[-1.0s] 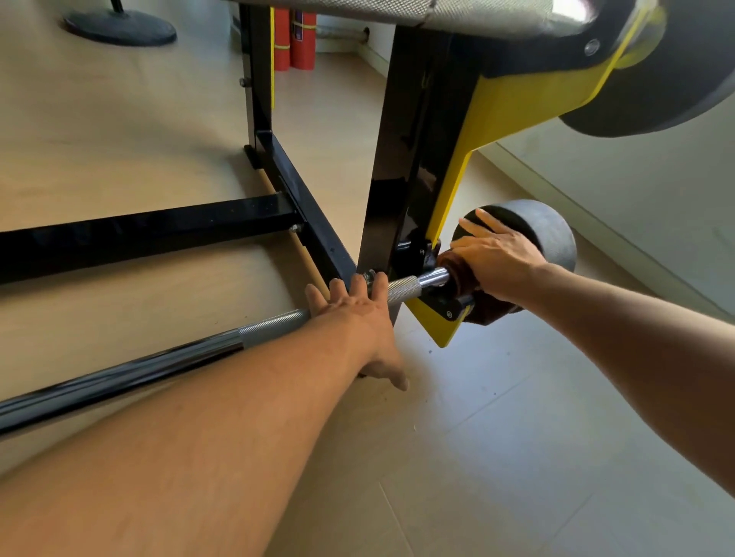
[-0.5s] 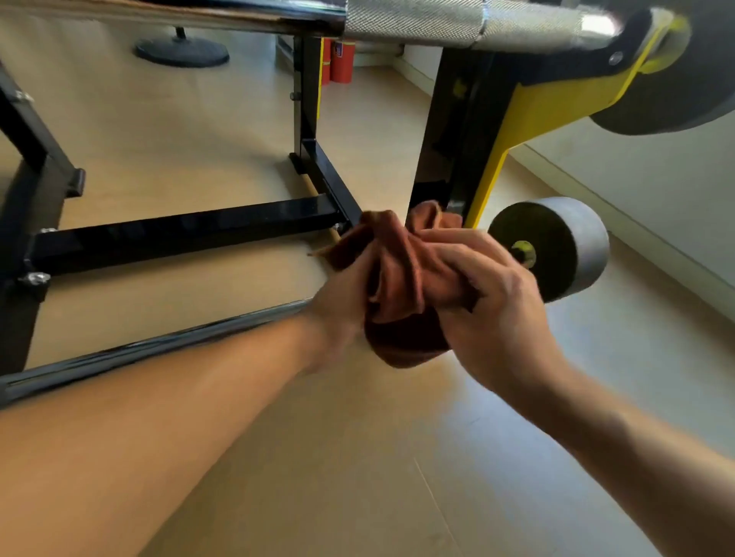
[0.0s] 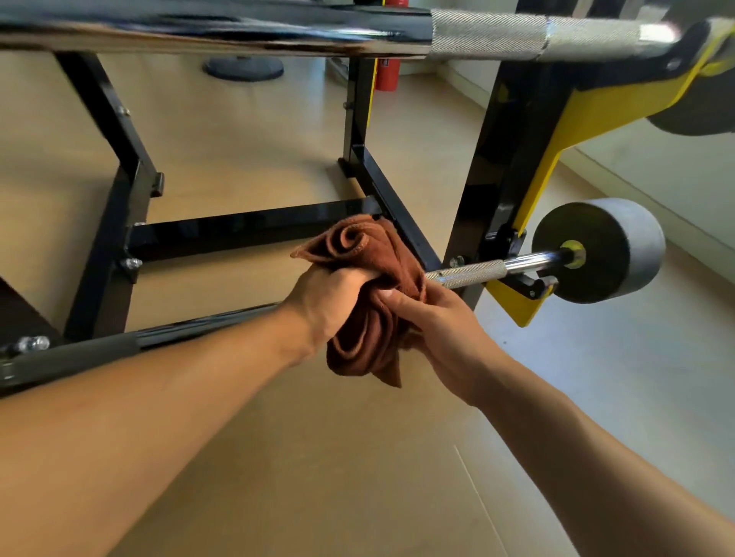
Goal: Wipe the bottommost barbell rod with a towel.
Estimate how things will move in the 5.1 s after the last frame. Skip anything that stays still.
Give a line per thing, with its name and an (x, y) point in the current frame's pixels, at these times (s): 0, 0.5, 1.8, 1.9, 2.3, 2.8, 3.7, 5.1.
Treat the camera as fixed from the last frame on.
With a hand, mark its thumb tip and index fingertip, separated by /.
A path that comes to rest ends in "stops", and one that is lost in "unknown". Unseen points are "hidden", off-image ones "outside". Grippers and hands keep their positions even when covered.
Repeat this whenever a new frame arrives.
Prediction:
brown towel: (370, 293) (432, 285) (365, 310) (399, 313) (400, 299) (464, 299) (296, 333) outside
left hand: (389, 266)/(394, 262) (423, 228)/(421, 218) (349, 367)/(354, 282) (350, 362)/(355, 283) (344, 369)/(350, 281) (352, 359)/(356, 281) (25, 385)/outside outside
right hand: (380, 294)/(377, 287) (446, 237)/(453, 218) (353, 310)/(353, 286) (398, 299)/(391, 279) (396, 303)/(390, 276) (455, 286)/(452, 264) (278, 338)/(268, 311) outside

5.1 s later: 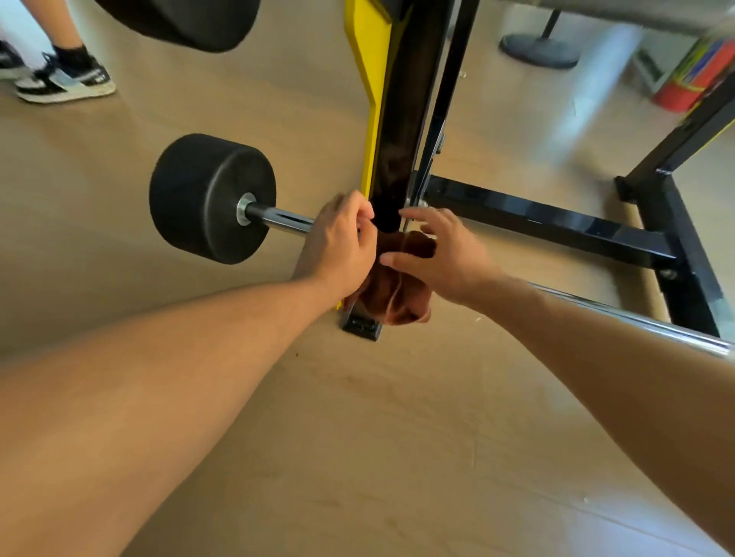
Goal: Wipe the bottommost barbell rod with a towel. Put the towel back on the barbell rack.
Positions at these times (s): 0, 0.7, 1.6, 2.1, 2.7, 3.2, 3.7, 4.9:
brown towel: (394, 279) (308, 195) (286, 244) (352, 218) hidden hidden hidden hidden
left hand: (367, 214)/(370, 218) (296, 140)/(297, 164) (247, 150)/(245, 142) (310, 152)/(291, 187) unknown
right hand: (382, 257)/(401, 215) (335, 172)/(327, 112) (289, 231)/(292, 233) (384, 208)/(366, 189) unknown

